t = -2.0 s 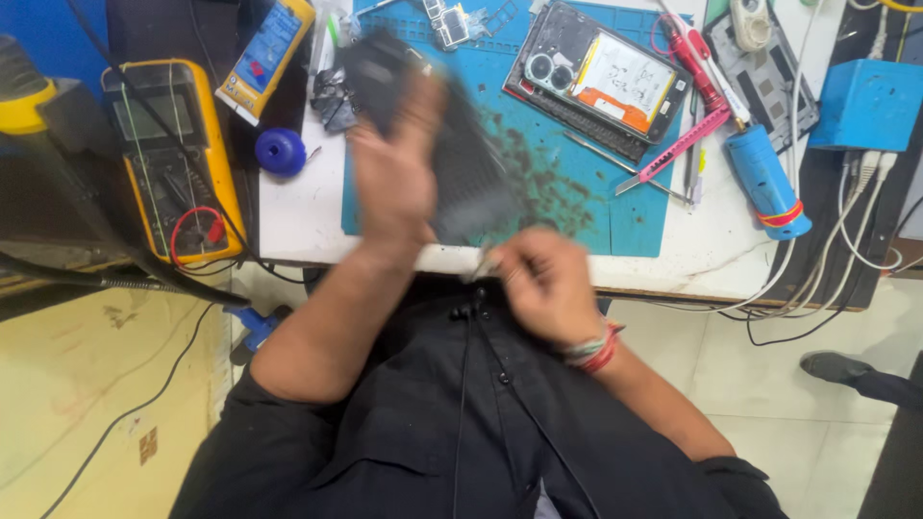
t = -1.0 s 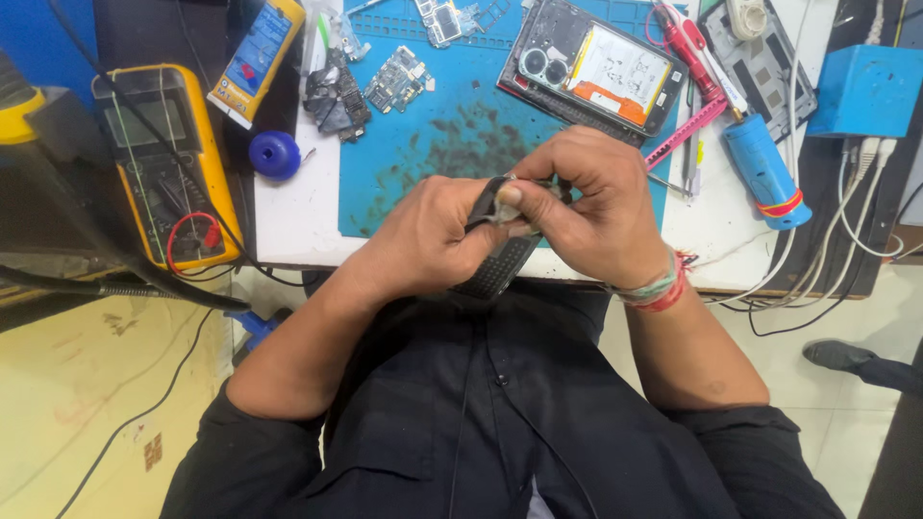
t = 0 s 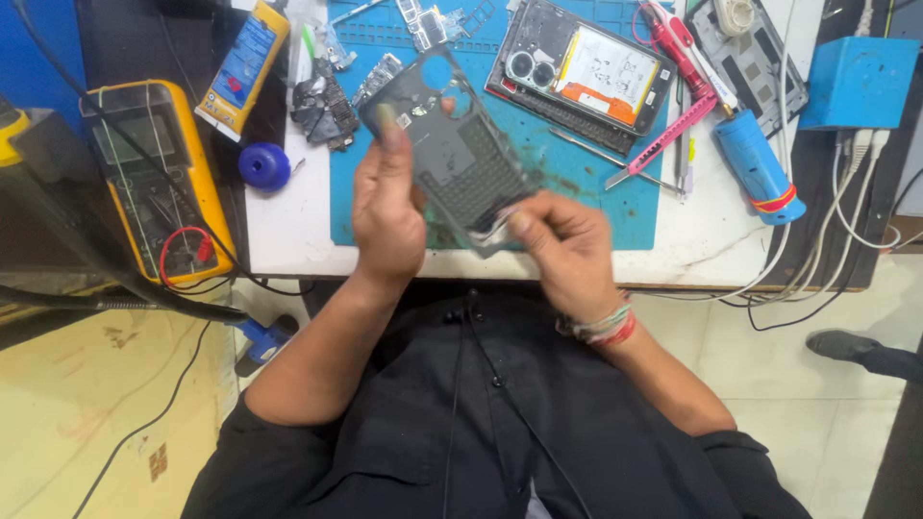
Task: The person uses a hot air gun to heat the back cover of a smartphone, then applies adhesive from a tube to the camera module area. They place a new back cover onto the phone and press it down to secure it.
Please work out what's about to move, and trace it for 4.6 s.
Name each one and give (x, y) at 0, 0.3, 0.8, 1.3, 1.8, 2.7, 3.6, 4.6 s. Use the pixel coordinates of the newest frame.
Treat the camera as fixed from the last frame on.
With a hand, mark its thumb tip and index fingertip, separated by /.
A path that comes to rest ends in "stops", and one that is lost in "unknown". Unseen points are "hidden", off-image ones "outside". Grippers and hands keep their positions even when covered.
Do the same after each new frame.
dark grey phone back cover: (450, 150) (496, 210) (515, 196) (503, 210) (362, 94) (444, 182) stops
small crumpled cleaning cloth: (493, 228) (558, 241) (544, 167) (528, 178) (465, 300) (742, 81) stops
blue rotary tool with metal tip: (756, 160) (756, 160) (756, 160) (756, 160) (756, 160) (750, 158) (671, 220) (610, 254)
left hand: (387, 132)/(439, 112) (470, 208)/(424, 96) (519, 183)/(529, 159) (517, 155)/(526, 140) (279, 45)/(302, 23) (411, 204)/(419, 199) (511, 221)/(509, 154) (504, 239)/(504, 155)
right hand: (521, 217)/(515, 219) (561, 229)/(568, 223) (579, 162)/(567, 147) (545, 172)/(542, 192) (488, 287)/(486, 292) (736, 161)/(767, 135) (637, 241)/(679, 195) (588, 277)/(617, 232)

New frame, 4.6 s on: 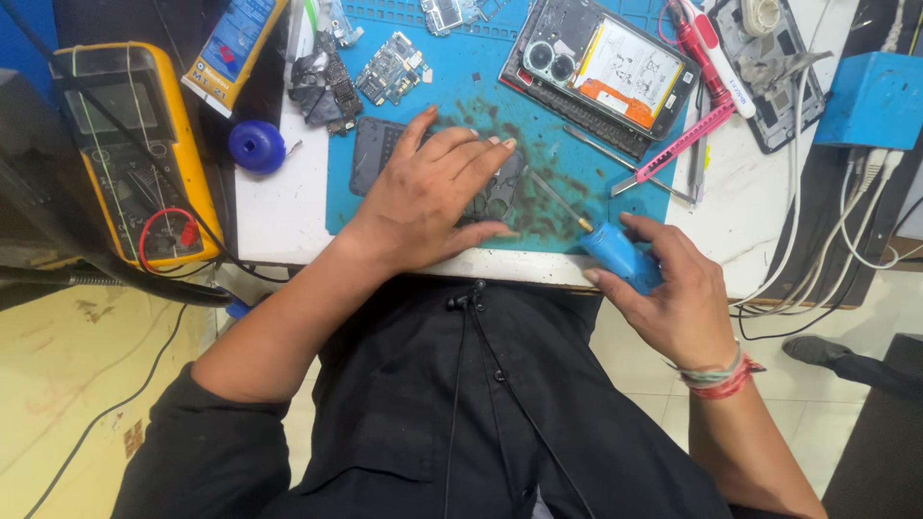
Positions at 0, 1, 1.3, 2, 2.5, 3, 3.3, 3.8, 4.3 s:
blue rotary tool with metal tip: (620, 255) (607, 261) (606, 261) (605, 261) (600, 259) (601, 264) (599, 264) (587, 255) (589, 251)
right hand: (591, 274)/(623, 227) (589, 272)/(615, 237) (589, 274)/(615, 238) (589, 271)/(614, 239) (587, 273)/(608, 234) (589, 275)/(607, 240) (586, 275)/(607, 240) (575, 270)/(594, 232) (576, 266)/(594, 225)

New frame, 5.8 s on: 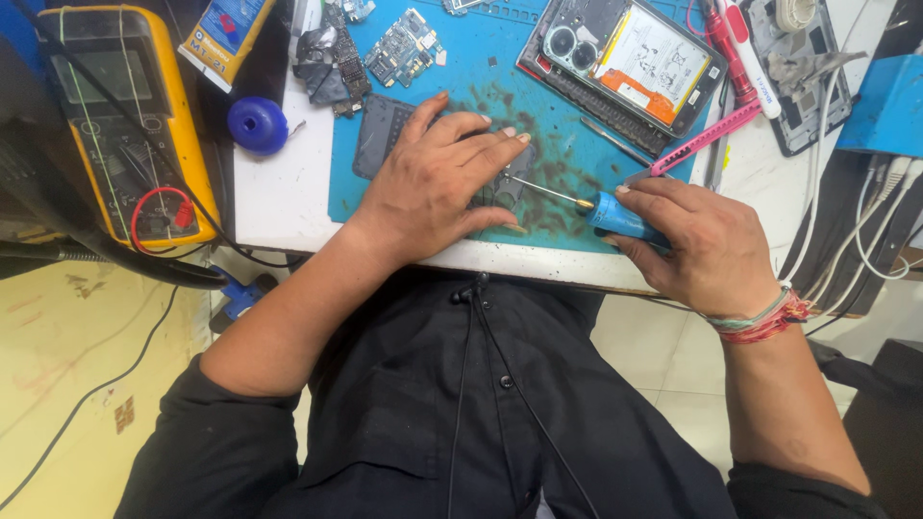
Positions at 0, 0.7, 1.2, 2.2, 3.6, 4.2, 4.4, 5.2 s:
dark grey phone back cover: (443, 154) (442, 153) (445, 156) (448, 206) (481, 168) stops
blue rotary tool with metal tip: (627, 219) (630, 216) (600, 249) (603, 314) (584, 270) (580, 271) stops
left hand: (514, 227)/(525, 136) (514, 227)/(525, 139) (520, 222)/(521, 130) (481, 282)/(492, 273) (516, 208)/(489, 145) (515, 209)/(488, 145) (515, 209)/(488, 145) (517, 208)/(515, 168)
right hand: (613, 239)/(622, 193) (619, 235)/(626, 192) (588, 263)/(607, 224) (586, 342)/(593, 294) (566, 274)/(596, 249) (561, 277)/(593, 249) stops

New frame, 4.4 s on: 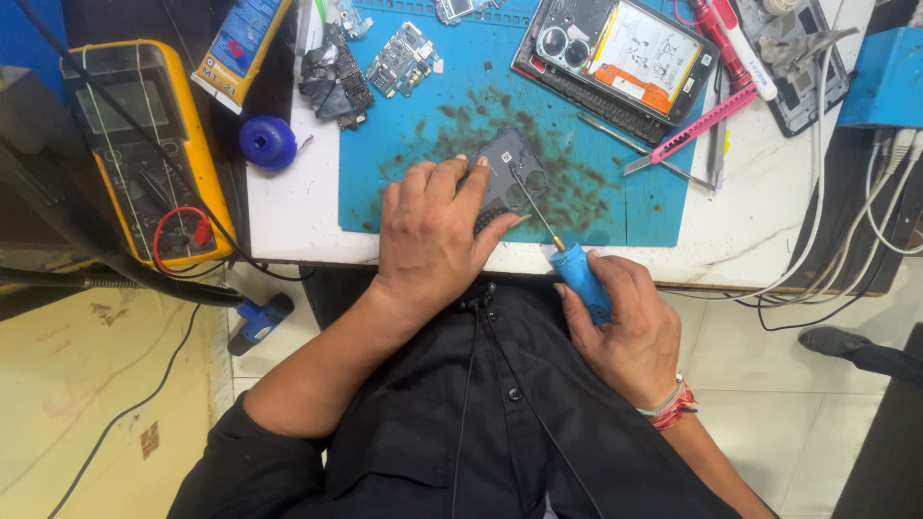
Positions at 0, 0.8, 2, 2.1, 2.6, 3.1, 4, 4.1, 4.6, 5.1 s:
left hand: (513, 223)/(483, 163) (515, 223)/(511, 184) stops

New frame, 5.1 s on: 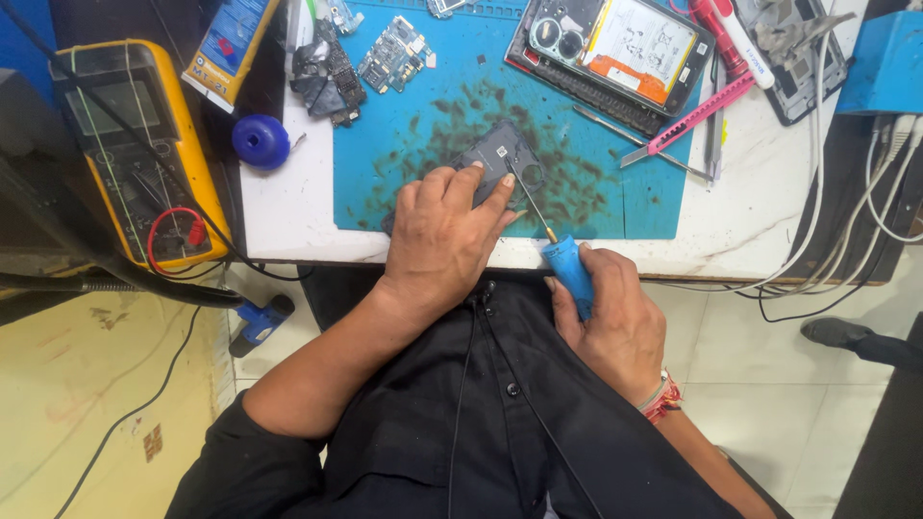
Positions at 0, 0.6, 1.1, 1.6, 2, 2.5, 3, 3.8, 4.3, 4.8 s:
blue rotary tool with metal tip: (568, 272) (569, 272) (568, 271) (551, 286) (545, 285) (543, 284) (553, 289) stops
left hand: (512, 219)/(511, 177) (510, 218)/(510, 178) (494, 231)/(484, 156) (477, 239)/(444, 141) stops
right hand: (553, 281)/(582, 249) (555, 281)/(585, 251) (552, 283)/(578, 253) (537, 298)/(558, 261) (533, 299)/(553, 260) (531, 299)/(550, 260) (539, 300)/(564, 264) (537, 307)/(559, 269) (539, 299)/(563, 263) (538, 298)/(562, 263)

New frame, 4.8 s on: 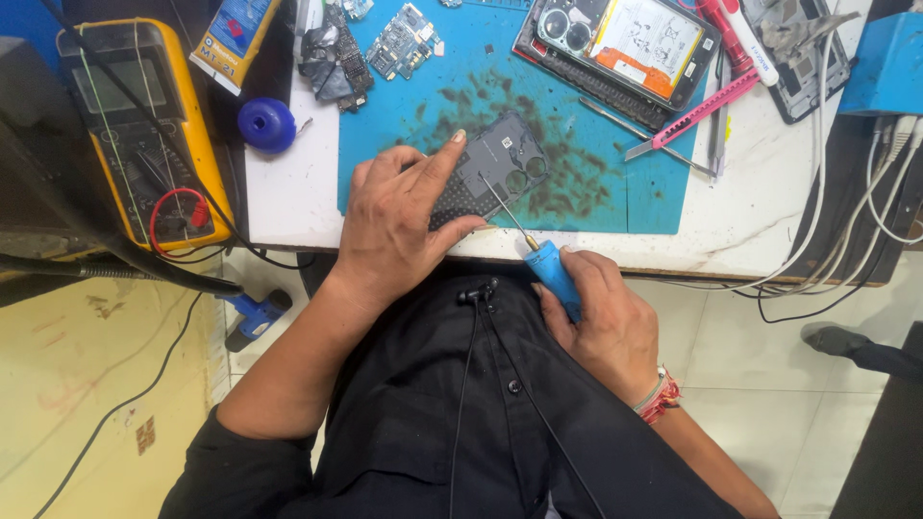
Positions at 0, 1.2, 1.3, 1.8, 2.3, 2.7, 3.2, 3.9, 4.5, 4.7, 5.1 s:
dark grey phone back cover: (469, 176) (465, 171) (467, 172) (469, 169) (468, 169) (469, 169) (469, 169) (469, 170) (470, 167) (470, 168) (442, 185)
blue rotary tool with metal tip: (554, 277) (589, 287) (585, 291) (585, 293) (582, 295) (586, 294) (585, 291) (583, 292) (586, 287) (581, 289) (582, 299)
left hand: (485, 229)/(457, 133) (467, 236)/(454, 160) (471, 233)/(456, 159) (472, 236)/(459, 160) (472, 235)/(459, 160) (472, 235)/(459, 159) (473, 234)/(460, 159) (473, 237)/(460, 161) (474, 235)/(462, 159) (473, 236)/(461, 160) (487, 265)/(497, 196)
right hand: (541, 290)/(566, 254) (572, 295)/(604, 266) (570, 296)/(601, 267) (567, 300)/(600, 270) (565, 301)/(596, 270) (568, 297)/(603, 270) (569, 295)/(604, 266) (567, 298)/(599, 268) (570, 292)/(604, 265) (566, 298)/(599, 270) (560, 313)/(592, 273)

